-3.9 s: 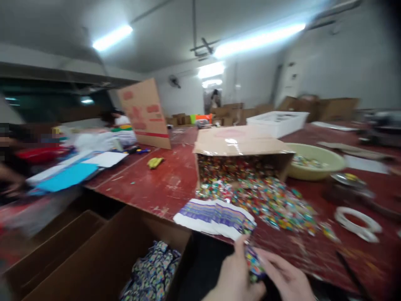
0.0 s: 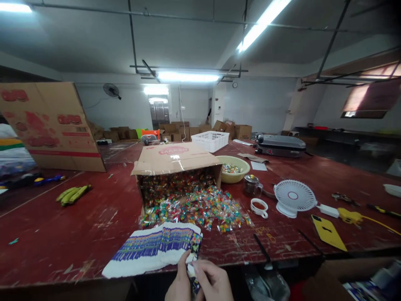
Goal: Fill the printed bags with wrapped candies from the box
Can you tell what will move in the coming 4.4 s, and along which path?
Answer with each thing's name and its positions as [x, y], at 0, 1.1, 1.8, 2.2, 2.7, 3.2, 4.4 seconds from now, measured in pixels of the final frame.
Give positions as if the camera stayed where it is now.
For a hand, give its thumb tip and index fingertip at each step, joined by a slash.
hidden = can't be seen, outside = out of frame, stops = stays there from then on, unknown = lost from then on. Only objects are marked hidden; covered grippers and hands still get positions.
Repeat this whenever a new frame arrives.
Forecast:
small purple printed candy packet: [194, 281] [180, 297] hidden hidden hidden hidden hidden
small purple printed candy packet: [195, 243] [195, 243] [204, 255] [201, 290] [199, 279] [197, 281] [194, 286]
left hand: [195, 287]/[187, 252] [190, 283]/[182, 263] [203, 266]/[198, 237] outside/[203, 288] [210, 288]/[193, 257] [202, 291]/[191, 254] unknown
right hand: [196, 265]/[191, 263] outside/[174, 265] [208, 247]/[210, 242] [206, 276]/[204, 275] [209, 258]/[201, 250] [201, 269]/[198, 261] [203, 291]/[197, 280]

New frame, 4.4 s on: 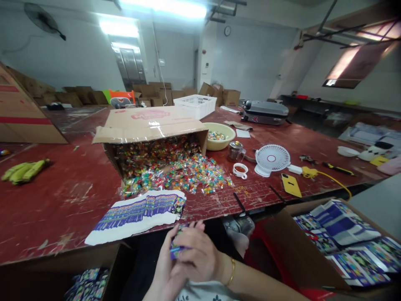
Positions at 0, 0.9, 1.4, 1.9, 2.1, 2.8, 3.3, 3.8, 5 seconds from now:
small purple printed candy packet: [178, 243] [178, 231] [181, 232] [175, 235] [176, 239] [180, 237] [174, 236] hidden hidden
small purple printed candy packet: [179, 206] [179, 206] [179, 206] [179, 206] [179, 206] [179, 206] [179, 206] [178, 205] [191, 232]
colorful candies in clear wrapper: hidden [203, 190] [191, 208] hidden hidden hidden hidden hidden hidden
right hand: [185, 249]/[179, 242] [202, 190]/[207, 192] [195, 203]/[194, 202] [179, 225]/[179, 231] [185, 227]/[182, 216] [184, 228]/[181, 225] [175, 231]/[174, 231] [172, 213]/[180, 198] [198, 215]/[190, 213]

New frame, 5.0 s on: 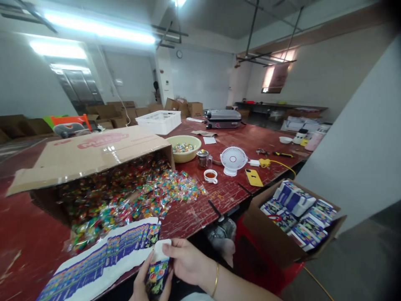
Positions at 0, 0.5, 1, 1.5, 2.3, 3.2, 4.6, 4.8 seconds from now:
small purple printed candy packet: [158, 272] [157, 275] [149, 281] [130, 285] [145, 274] [149, 274] outside hidden
right hand: [164, 247]/[158, 247] [151, 265]/[151, 257] [154, 279]/[147, 266] [184, 211]/[182, 201] [166, 243]/[164, 253] [149, 259]/[150, 264] outside [133, 272]/[144, 233]

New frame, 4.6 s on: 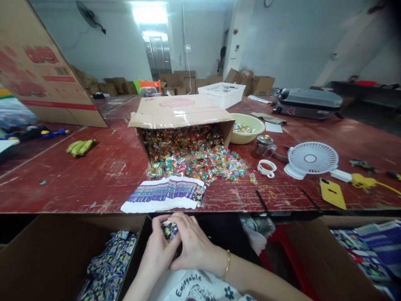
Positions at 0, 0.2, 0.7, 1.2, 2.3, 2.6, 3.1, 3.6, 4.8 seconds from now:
small purple printed candy packet: [199, 193] [196, 192] [207, 213] [206, 220] [202, 221] [205, 222] [204, 212] [187, 211] [198, 217]
left hand: [178, 227]/[168, 217] [144, 238]/[123, 231] [208, 221]/[203, 202] [215, 228]/[208, 216] [208, 228]/[197, 204] [204, 232]/[199, 204] unknown
right hand: [171, 269]/[166, 221] [185, 207]/[195, 185] [214, 208]/[214, 199] [215, 206]/[217, 214] [208, 218]/[203, 212] [209, 215]/[206, 212] [211, 226]/[207, 223] [210, 179]/[209, 178] [200, 212]/[197, 207]

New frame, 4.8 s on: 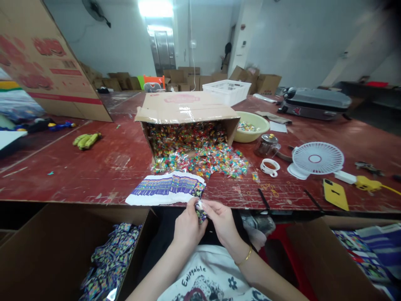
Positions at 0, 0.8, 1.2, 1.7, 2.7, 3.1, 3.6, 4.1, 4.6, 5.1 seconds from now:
small purple printed candy packet: [200, 212] [185, 211] hidden hidden hidden hidden hidden hidden hidden hidden
small purple printed candy packet: [199, 190] [199, 190] [199, 190] [215, 218] [204, 219] [206, 215] [204, 201] [192, 211] [194, 213] [193, 206]
left hand: [202, 216]/[196, 200] [190, 210]/[183, 200] [160, 214]/[143, 201] [213, 229]/[216, 211] [208, 226]/[200, 202] [209, 223]/[207, 202] [208, 208]/[194, 187] [198, 197]/[193, 196] [204, 204]/[198, 200] [204, 212]/[197, 200]
right hand: [203, 206]/[200, 201] [193, 211]/[189, 207] [192, 191]/[202, 183] [218, 215]/[215, 212] [209, 215]/[203, 207] [212, 212]/[208, 206] [213, 207]/[215, 203] [225, 171]/[225, 168] [229, 183]/[223, 185] [226, 188]/[224, 188]

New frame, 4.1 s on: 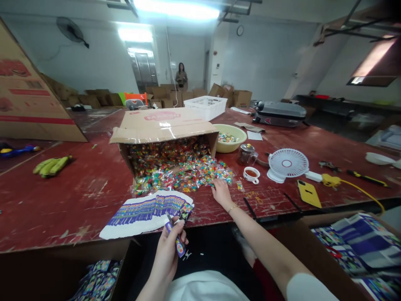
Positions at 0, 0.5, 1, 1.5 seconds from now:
colorful candies in clear wrapper: hidden [209, 208] [207, 216] [208, 218]
left hand: [182, 222]/[179, 220] [190, 228]/[184, 224] [190, 239]/[182, 225] [192, 241]/[182, 224]
right hand: [211, 186]/[210, 183] [214, 201]/[209, 203] [209, 209]/[209, 208] [210, 208]/[212, 210]

